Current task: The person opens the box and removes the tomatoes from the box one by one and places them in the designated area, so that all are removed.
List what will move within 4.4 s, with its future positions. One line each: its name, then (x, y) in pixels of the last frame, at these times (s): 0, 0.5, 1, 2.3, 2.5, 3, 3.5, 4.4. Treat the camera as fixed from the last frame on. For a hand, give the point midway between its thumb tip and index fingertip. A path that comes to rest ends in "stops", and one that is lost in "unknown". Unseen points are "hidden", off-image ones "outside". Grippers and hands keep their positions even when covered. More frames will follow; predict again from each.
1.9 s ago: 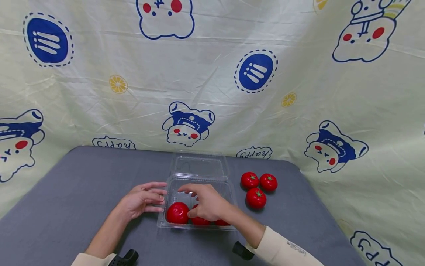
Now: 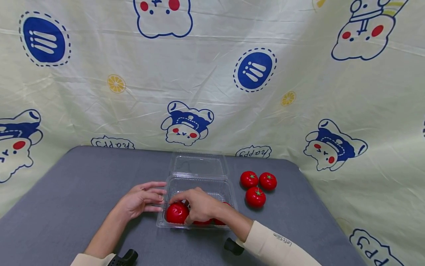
red tomato: (177, 214) (177, 213) (177, 211) (188, 195) (189, 195) (195, 191) (200, 190) (203, 188)
right hand: (184, 213) (185, 211) (185, 210) (193, 193) (195, 194) (200, 191) (204, 189) (207, 187)

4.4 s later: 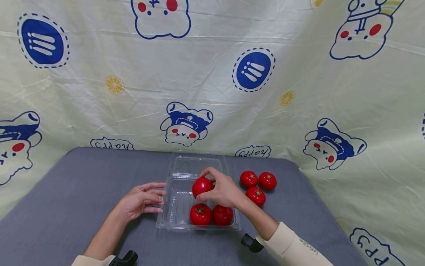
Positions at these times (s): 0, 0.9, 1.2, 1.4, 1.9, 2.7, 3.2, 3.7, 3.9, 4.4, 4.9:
red tomato: (203, 188) (203, 189) (203, 188) (203, 189) (204, 190) (204, 188) (206, 188) (208, 188) (210, 189) (217, 186) (227, 183)
right hand: (207, 187) (207, 189) (206, 188) (205, 185) (207, 185) (208, 186) (211, 185) (213, 185) (214, 186) (222, 184) (232, 181)

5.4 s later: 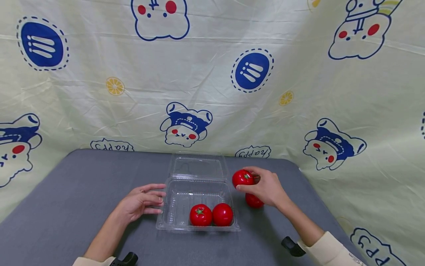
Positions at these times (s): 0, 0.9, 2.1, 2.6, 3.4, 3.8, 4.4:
red tomato: (243, 180) (269, 182) (276, 196) stops
right hand: (248, 177) (273, 179) (279, 193) (279, 194) (278, 194) (279, 194) (279, 184)

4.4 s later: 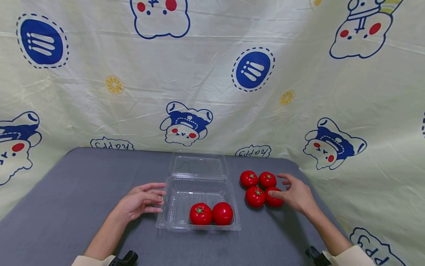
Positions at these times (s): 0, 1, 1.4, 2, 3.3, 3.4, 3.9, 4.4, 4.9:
right hand: (279, 183) (251, 177) (236, 181) (214, 195) (206, 209) stops

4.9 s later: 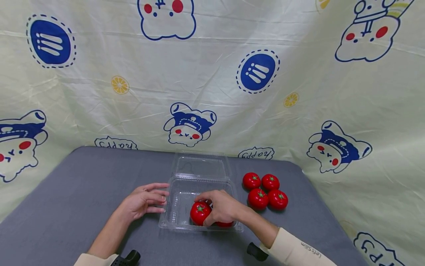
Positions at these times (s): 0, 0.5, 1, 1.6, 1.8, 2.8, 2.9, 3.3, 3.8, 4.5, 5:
red tomato: (201, 214) (201, 213) (201, 213) (201, 212) (202, 211) (213, 193) (215, 192) (225, 191) (235, 191) (250, 198) (256, 207)
right hand: (207, 211) (207, 211) (207, 211) (207, 210) (207, 209) (218, 192) (220, 191) (230, 190) (240, 191) (255, 197) (261, 207)

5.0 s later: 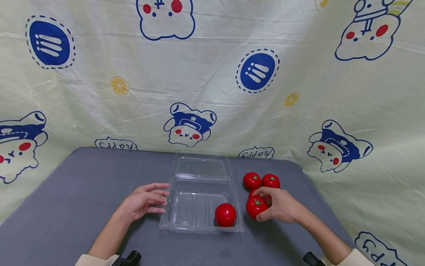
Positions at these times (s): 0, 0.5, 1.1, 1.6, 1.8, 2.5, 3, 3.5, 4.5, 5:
red tomato: (257, 207) (263, 215) (266, 219) stops
right hand: (261, 207) (268, 214) (271, 218) (272, 218) (272, 218) (272, 218) (272, 219) (273, 217) (252, 200) (240, 203)

